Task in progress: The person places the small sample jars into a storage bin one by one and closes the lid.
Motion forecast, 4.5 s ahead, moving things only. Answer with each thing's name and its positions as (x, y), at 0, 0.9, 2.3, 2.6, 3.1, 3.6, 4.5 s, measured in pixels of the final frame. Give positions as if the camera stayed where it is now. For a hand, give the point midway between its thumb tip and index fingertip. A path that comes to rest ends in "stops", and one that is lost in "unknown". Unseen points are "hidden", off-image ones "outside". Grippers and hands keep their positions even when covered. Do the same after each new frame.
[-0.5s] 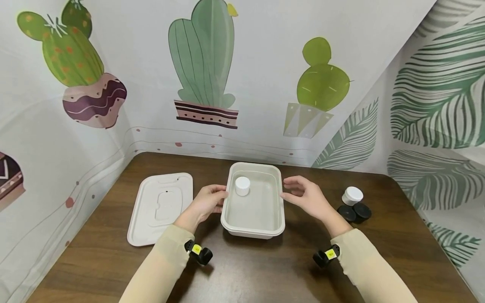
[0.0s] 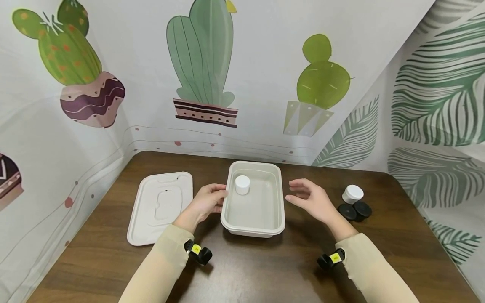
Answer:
right hand: (290, 191) (307, 194) (338, 197) (339, 199) (335, 200) (340, 201) (338, 207)

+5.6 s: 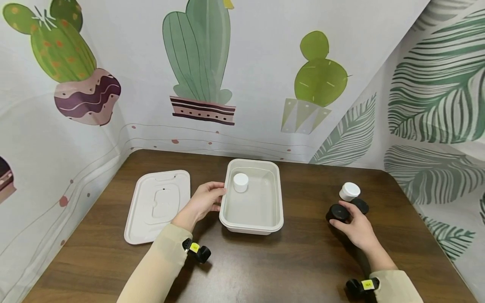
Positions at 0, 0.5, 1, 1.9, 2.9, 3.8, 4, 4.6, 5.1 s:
small black jar: (338, 215) (337, 213) (335, 211) (329, 206) (320, 198) (309, 194) (306, 193) (293, 187) (284, 185)
right hand: (337, 211) (336, 211) (335, 208) (329, 204) (319, 196) (308, 193) (304, 191) (291, 186) (282, 184)

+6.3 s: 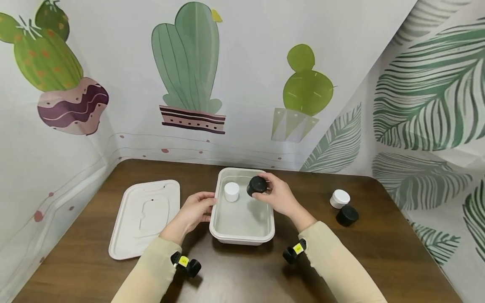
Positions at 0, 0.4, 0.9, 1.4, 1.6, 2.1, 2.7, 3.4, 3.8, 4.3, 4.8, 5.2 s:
small black jar: (257, 186) (257, 186) (255, 185) (253, 184) (253, 185) (250, 188) (249, 189) stops
right hand: (257, 185) (255, 184) (253, 184) (251, 184) (250, 185) (247, 188) stops

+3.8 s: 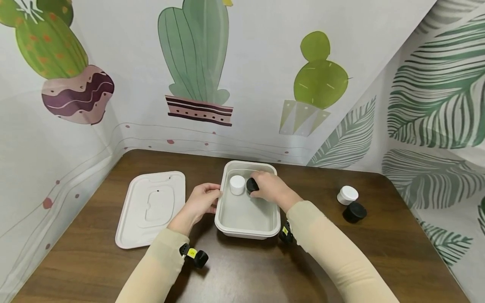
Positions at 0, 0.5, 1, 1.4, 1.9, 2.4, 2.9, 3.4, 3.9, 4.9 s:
right hand: (252, 188) (253, 188) (253, 188) (251, 185) (253, 184) (259, 184) (270, 183) (281, 184) (292, 185) (317, 187)

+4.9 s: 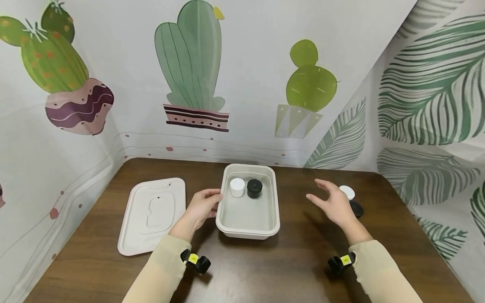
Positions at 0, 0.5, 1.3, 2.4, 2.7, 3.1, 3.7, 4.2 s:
right hand: (313, 188) (323, 188) (338, 186) (347, 188) (345, 191) (345, 191) (346, 190) (347, 188)

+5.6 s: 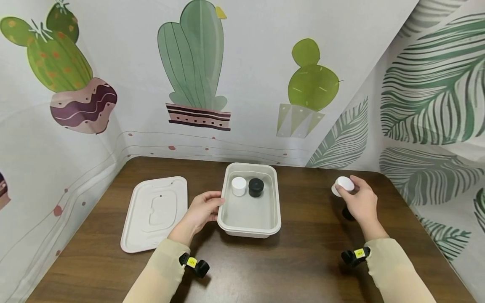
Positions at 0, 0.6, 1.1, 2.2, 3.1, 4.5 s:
small white jar: (343, 186) (332, 187) (322, 188) (300, 186) (288, 185) (267, 185)
right hand: (347, 182) (337, 183) (325, 184) (303, 183) (290, 181) (268, 183)

